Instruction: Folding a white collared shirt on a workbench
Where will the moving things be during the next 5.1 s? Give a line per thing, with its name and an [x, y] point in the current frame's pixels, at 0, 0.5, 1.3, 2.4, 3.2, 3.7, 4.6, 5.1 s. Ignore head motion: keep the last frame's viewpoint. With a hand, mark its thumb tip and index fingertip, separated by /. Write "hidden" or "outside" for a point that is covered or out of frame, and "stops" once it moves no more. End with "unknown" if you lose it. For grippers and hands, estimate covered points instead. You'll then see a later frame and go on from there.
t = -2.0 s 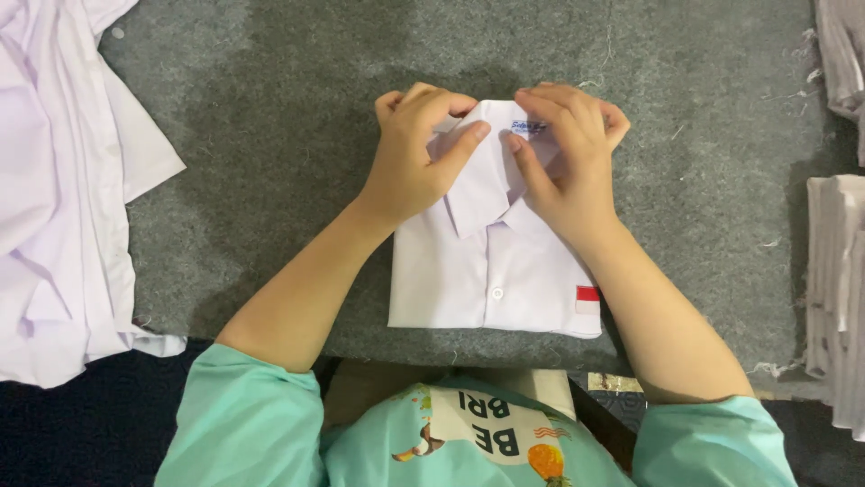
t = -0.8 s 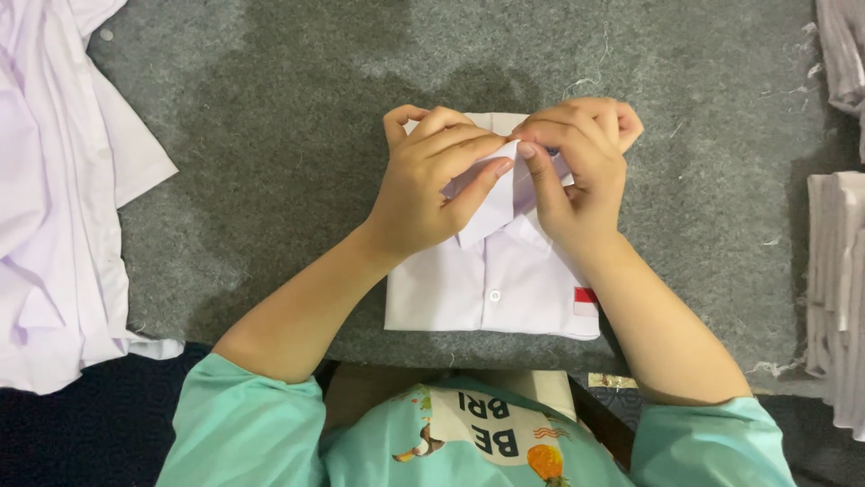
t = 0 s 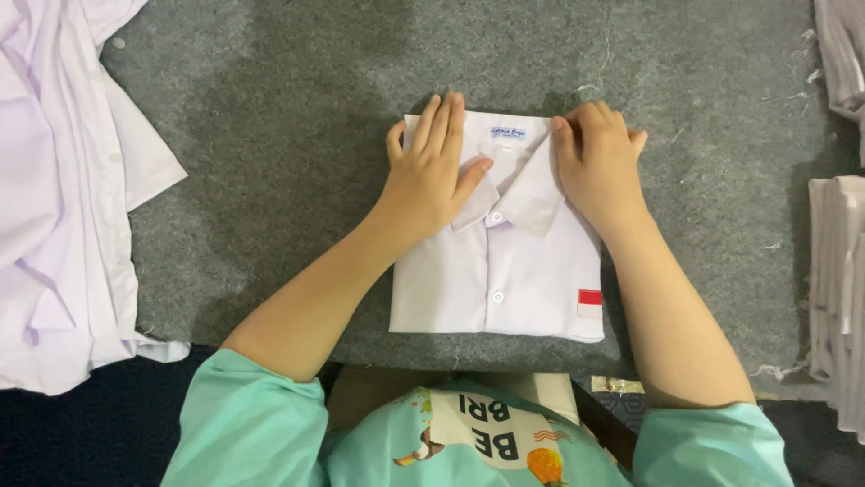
left hand: [488, 161]/[460, 99] [493, 165]/[474, 104] [560, 122]/[567, 112] [560, 115]/[558, 121] [528, 113]/[527, 122] [522, 94]/[506, 111] [411, 142]/[396, 161] [401, 107]/[396, 117]
right hand: [561, 122]/[565, 135] [569, 113]/[567, 126] [573, 132]/[570, 140] [571, 129]/[571, 140] [564, 131]/[564, 143] [553, 134]/[568, 158] [580, 153]/[602, 180] [596, 131]/[606, 160]

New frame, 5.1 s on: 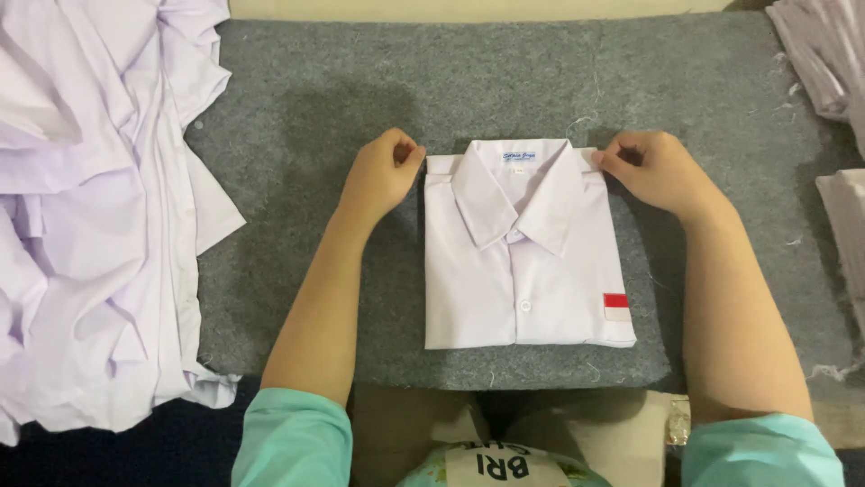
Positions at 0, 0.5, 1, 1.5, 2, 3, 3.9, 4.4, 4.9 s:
left hand: [425, 151]/[421, 161] [554, 251]/[557, 190] [553, 250]/[553, 197] [462, 161]/[458, 155] [456, 154]/[449, 157] [448, 175]/[454, 149] [567, 291]/[587, 244] [542, 242]/[563, 214] [540, 237]/[558, 206]
right hand: [598, 154]/[612, 177] [558, 156]/[568, 163] [551, 157]/[569, 158] [555, 152]/[573, 151] [469, 350]/[471, 291] [416, 410]/[425, 343] [537, 375]/[565, 320] [523, 305]/[557, 253] [537, 285]/[568, 240]

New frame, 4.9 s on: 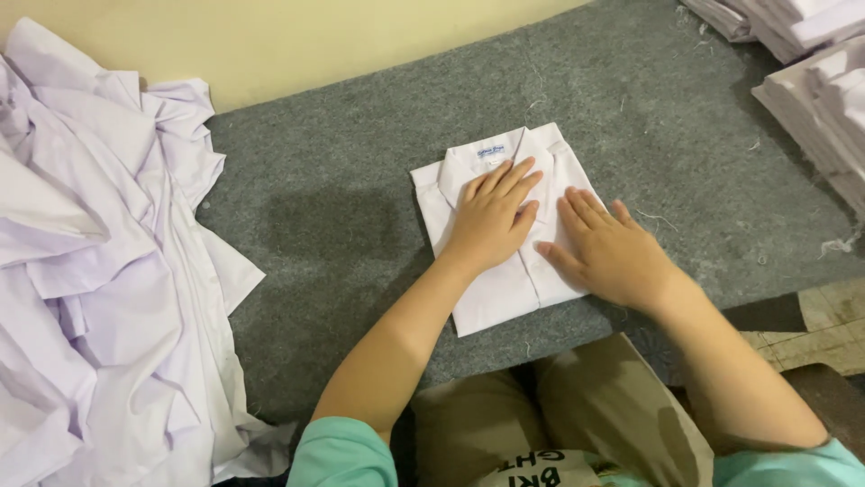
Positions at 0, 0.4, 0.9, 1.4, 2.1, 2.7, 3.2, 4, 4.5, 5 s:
white collared shirt with red flag patch: [520, 227] [522, 228] [520, 231] [521, 227] [526, 224] [525, 224] [524, 224] [525, 222] [523, 218] [501, 190]
left hand: [533, 207]/[540, 176] [524, 191]/[525, 166] [422, 169]/[414, 168] [418, 196]/[415, 190] [423, 191]/[421, 186] [424, 184]/[425, 184] [429, 185]/[424, 186] [429, 191]/[426, 198] [427, 179]/[424, 184] [403, 157]/[394, 150]
right hand: [545, 248]/[559, 204] [525, 123]/[532, 127] [521, 114]/[539, 124] [560, 144]/[567, 148] [560, 140]/[559, 139] [544, 126]/[554, 143] [532, 123]/[547, 139] [560, 142]/[596, 162] [561, 142]/[578, 155] [551, 114]/[554, 105]

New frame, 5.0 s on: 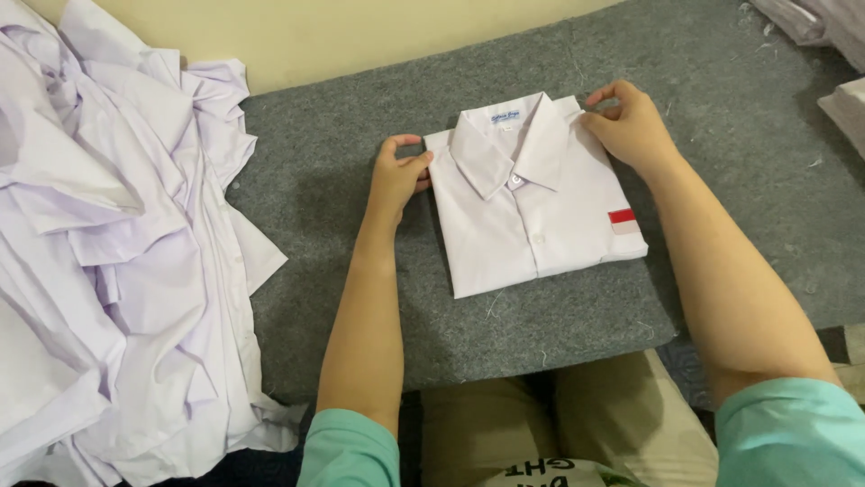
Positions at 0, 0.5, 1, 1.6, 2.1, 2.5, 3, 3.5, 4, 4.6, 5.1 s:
left hand: [429, 153]/[421, 145] [446, 144]/[441, 124] [474, 164]/[478, 130] [468, 161]/[477, 129] [472, 157]/[478, 128] [537, 201]/[558, 165] [542, 198]/[557, 165] [556, 217]/[556, 162] [556, 216]/[553, 155] [564, 213]/[553, 157] [563, 210]/[552, 158]
right hand: [588, 118]/[592, 109] [574, 106]/[580, 87] [446, 301]/[455, 227] [452, 305]/[456, 228] [453, 326]/[440, 262] [517, 273]/[539, 206] [551, 318]/[569, 254] [547, 219]/[561, 175] [540, 210]/[560, 160] [544, 171]/[568, 136] [546, 165]/[568, 132]

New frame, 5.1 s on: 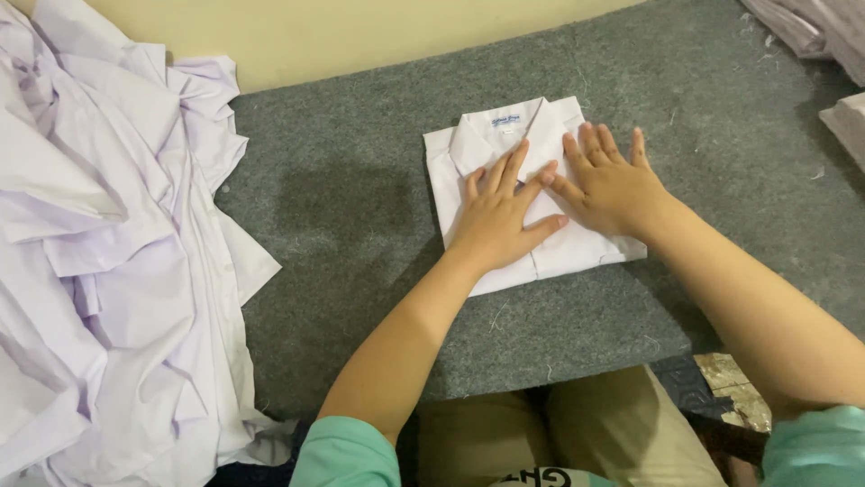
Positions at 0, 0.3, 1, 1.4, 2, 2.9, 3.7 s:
white collared shirt with red flag patch: [527, 198] [527, 198] [527, 198] [527, 198] [524, 188] [590, 140] outside
left hand: [564, 221]/[553, 167] [563, 221]/[552, 166] [463, 161]/[434, 140] [439, 161]/[416, 160] [443, 156]/[437, 180] [503, 187]/[494, 126] outside
right hand: [546, 174]/[568, 140] [559, 162]/[579, 131] [540, 142]/[565, 105] [584, 120]/[615, 99] [578, 134]/[596, 132] [650, 114]/[641, 99] outside

